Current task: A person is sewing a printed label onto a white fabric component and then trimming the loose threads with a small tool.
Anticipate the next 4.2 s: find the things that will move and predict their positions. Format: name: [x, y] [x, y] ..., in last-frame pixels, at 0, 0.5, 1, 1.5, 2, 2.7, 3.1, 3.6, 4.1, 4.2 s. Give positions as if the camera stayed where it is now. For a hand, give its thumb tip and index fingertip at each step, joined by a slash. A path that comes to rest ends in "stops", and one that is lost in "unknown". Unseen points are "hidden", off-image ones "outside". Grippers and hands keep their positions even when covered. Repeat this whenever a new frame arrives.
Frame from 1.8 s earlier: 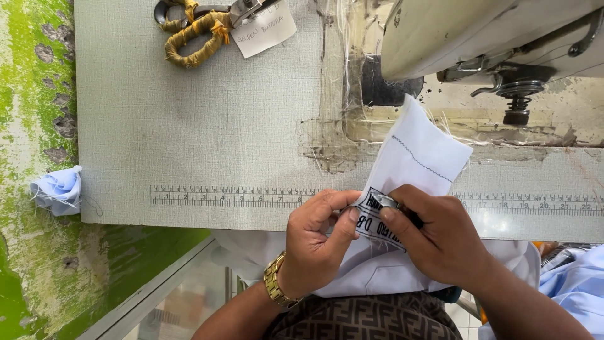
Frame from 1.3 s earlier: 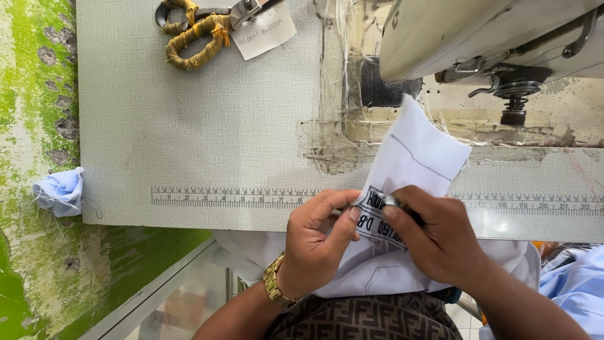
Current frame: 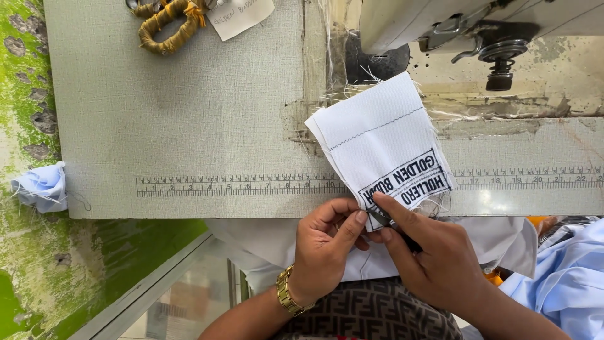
white fabric pocket piece with name label: [379, 151] [376, 144] [374, 144] [368, 141] [367, 141] [366, 142] [366, 142] [369, 144] stops

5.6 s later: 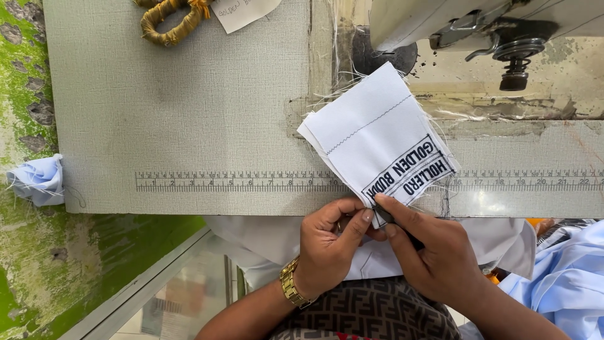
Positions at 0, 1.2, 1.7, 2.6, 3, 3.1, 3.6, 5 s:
white fabric pocket piece with name label: [379, 143] [380, 144] [384, 150] [381, 174] [370, 176] [368, 178] [359, 181] [310, 209]
small dark metal thread snips: [395, 225] [395, 223] [408, 222] [421, 156] [413, 170] [394, 169] [380, 165] [365, 183]
left hand: [369, 215]/[371, 214] [369, 215]/[371, 212] [369, 217]/[371, 220] [334, 215]/[353, 156] [335, 212]/[352, 147] [332, 215]/[350, 147] [321, 206]/[343, 152] [340, 184]/[314, 141]
right hand: [391, 230]/[383, 197] [391, 229]/[382, 196] [404, 228]/[395, 198] [416, 192]/[404, 141] [384, 179]/[367, 163] [366, 180]/[353, 167] [359, 175]/[352, 167] [368, 186]/[351, 160]

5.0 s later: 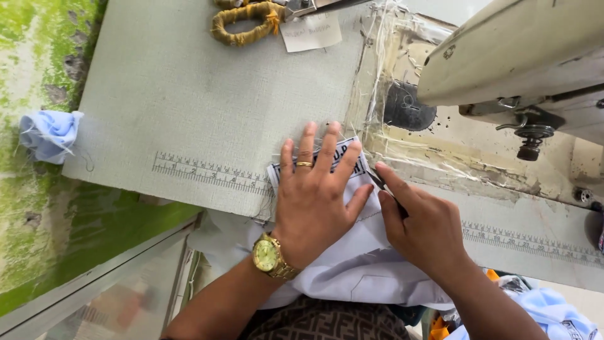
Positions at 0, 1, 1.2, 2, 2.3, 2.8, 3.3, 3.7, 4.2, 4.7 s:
white fabric pocket piece with name label: [338, 202] [334, 187] [334, 187] [356, 201] [376, 200] [378, 178] [378, 180] [371, 181] [376, 180] [377, 180]
small dark metal thread snips: [386, 191] [381, 180] [381, 180] [408, 175] [388, 151] [400, 148] [390, 146] [387, 151] [388, 148] [398, 147]
left hand: [371, 185]/[356, 142] [369, 177]/[357, 133] [370, 177]/[357, 133] [350, 165]/[329, 156] [348, 184]/[326, 144] [355, 139]/[361, 149] [357, 144]/[364, 149] [356, 146]/[366, 149] [360, 143]/[368, 151] [354, 142]/[363, 148]
right hand: [386, 194]/[378, 168] [389, 187]/[377, 163] [388, 185]/[376, 161] [409, 174]/[399, 171] [384, 148]/[378, 142] [386, 153]/[387, 128] [379, 148]/[380, 133] [379, 151]/[375, 140] [379, 153]/[377, 138] [388, 152]/[392, 139]

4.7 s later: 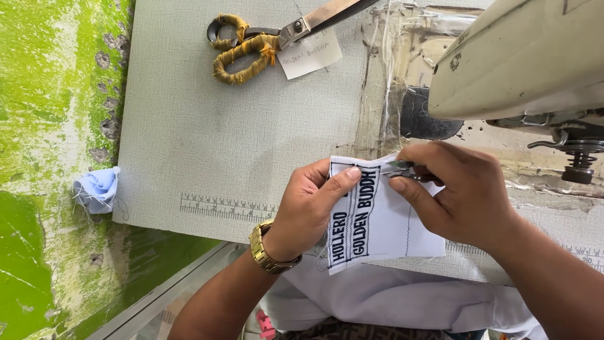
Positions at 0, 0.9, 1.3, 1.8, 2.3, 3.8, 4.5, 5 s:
white fabric pocket piece with name label: [385, 211] [385, 217] [386, 214] [388, 216] [322, 165] [294, 168] [293, 171] [293, 173]
small dark metal thread snips: [409, 171] [406, 177] [405, 174] [396, 181] [418, 167] [372, 183] [364, 183] [363, 184]
left hand: [355, 173]/[369, 175] [360, 179]/[373, 176] [360, 179]/[374, 177] [364, 178]/[368, 192] [318, 225]/[324, 216] [361, 207]/[339, 155] stops
right hand: [397, 178]/[402, 162] [395, 179]/[400, 174] [394, 177]/[401, 169] [390, 182]/[400, 171] [401, 179]/[407, 158] [365, 183]/[377, 188] [365, 175]/[386, 195] [365, 177]/[389, 199]

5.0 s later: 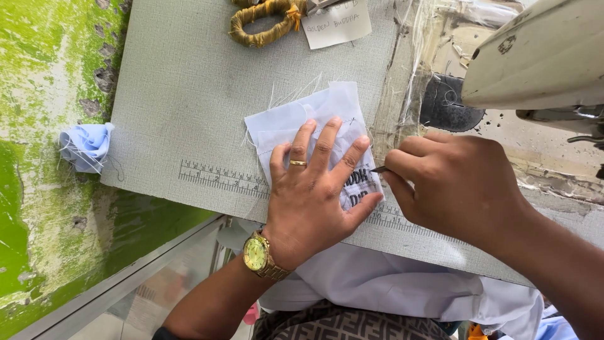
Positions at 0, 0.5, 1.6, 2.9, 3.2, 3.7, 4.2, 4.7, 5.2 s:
small dark metal thread snips: [387, 170] [389, 177] [401, 189] [390, 186] stops
left hand: [381, 196]/[365, 138] [382, 197]/[366, 139] [382, 195]/[361, 141] [379, 191]/[376, 167] [378, 194]/[372, 163] [377, 193]/[371, 162] [377, 194]/[371, 163] [378, 194]/[364, 152] [378, 193]/[365, 151]
right hand: [390, 163]/[413, 188] [392, 173]/[416, 192] [402, 193]/[397, 173] [401, 189]/[388, 179] [398, 190]/[388, 179] [398, 190]/[388, 176] [398, 187]/[386, 177] [397, 190]/[389, 175] [399, 189]/[392, 172]

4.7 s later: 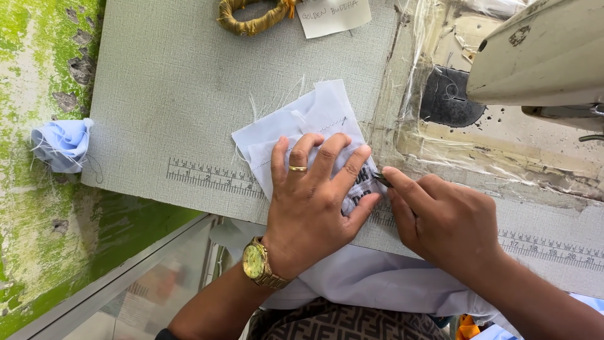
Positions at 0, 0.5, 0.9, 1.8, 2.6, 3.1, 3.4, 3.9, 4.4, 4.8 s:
white fabric pocket piece with name label: [311, 151] [310, 151] [310, 151] [383, 254] [438, 242] [427, 233] [430, 234] stops
small dark metal thread snips: [387, 182] [390, 182] [387, 180] [500, 219] [468, 208] [467, 199] [453, 206] [450, 208] [445, 210] [444, 207]
left hand: [377, 195]/[363, 151] [377, 194]/[364, 151] [376, 195]/[363, 151] [381, 230]/[351, 251] [423, 197]/[414, 222] [418, 188]/[394, 212] [426, 191]/[391, 212] [429, 194]/[395, 218] stops
right hand: [395, 189]/[387, 174] [398, 189]/[391, 171] [393, 186]/[386, 171] [467, 216]/[489, 184] [439, 205]/[433, 199] [443, 209]/[450, 183] [437, 213]/[452, 197] [439, 208]/[449, 198] [443, 212]/[444, 200] [441, 211]/[442, 198]

